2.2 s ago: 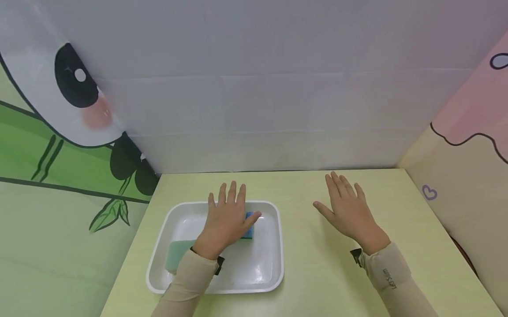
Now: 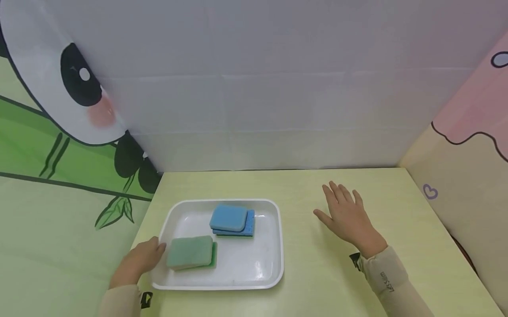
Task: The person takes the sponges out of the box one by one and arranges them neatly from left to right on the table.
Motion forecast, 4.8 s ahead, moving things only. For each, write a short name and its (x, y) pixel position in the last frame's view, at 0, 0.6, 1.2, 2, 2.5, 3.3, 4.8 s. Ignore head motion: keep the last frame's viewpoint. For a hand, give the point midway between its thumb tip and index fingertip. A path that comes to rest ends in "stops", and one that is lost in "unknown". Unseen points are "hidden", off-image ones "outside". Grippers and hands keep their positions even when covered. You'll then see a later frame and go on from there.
light blue sponge with dark backing: (229, 217) (229, 217) (229, 217) (229, 217) (229, 217) (225, 216) (263, 204)
right hand: (313, 198) (310, 197) (302, 201) (256, 204) (230, 212) (221, 216) (258, 202)

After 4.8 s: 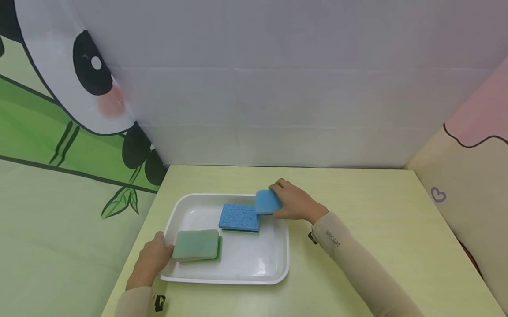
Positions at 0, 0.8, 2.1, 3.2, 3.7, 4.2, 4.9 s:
light blue sponge with dark backing: (270, 202) (306, 196) (318, 195) stops
right hand: (265, 200) (300, 194) (312, 194) (318, 195) (322, 203) (323, 203) (298, 197)

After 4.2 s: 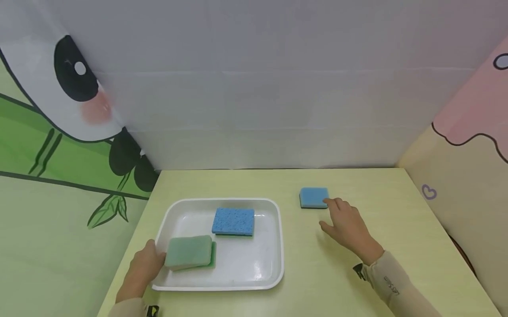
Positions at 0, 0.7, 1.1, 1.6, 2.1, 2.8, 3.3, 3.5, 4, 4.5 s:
flat blue textured sponge: (233, 221) (233, 221) (233, 221) (233, 221) (233, 221) (227, 223) (225, 226) (225, 228) (242, 223) (274, 218)
left hand: (154, 251) (154, 251) (154, 250) (155, 249) (154, 250) (152, 250) (147, 253) (143, 254) stops
right hand: (315, 211) (289, 205) (263, 207) (242, 210) (230, 214) (223, 222) (221, 224) (221, 225) (238, 220) (270, 215)

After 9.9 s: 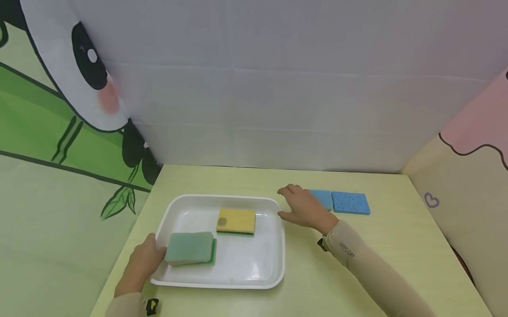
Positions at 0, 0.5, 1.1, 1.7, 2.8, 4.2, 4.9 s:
yellow sponge with a dark spot: (236, 220) (236, 220) (239, 218) (239, 217) (279, 202) (375, 196) (393, 194)
left hand: (154, 243) (154, 243) (166, 243) stops
right hand: (272, 202) (244, 207) (236, 214) (237, 216) (277, 201) (368, 195) (388, 195)

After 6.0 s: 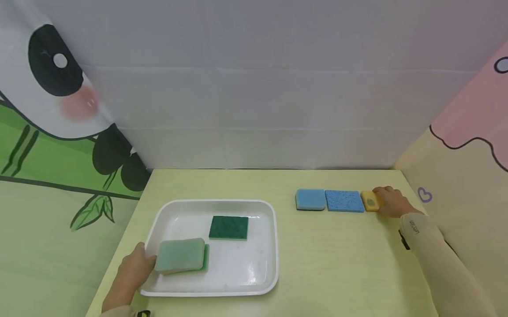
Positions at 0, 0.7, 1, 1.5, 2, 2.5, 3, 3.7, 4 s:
right hand: (368, 199) (367, 198) (364, 201) (365, 214) (362, 217) (330, 203) (280, 202) (219, 223) (194, 239)

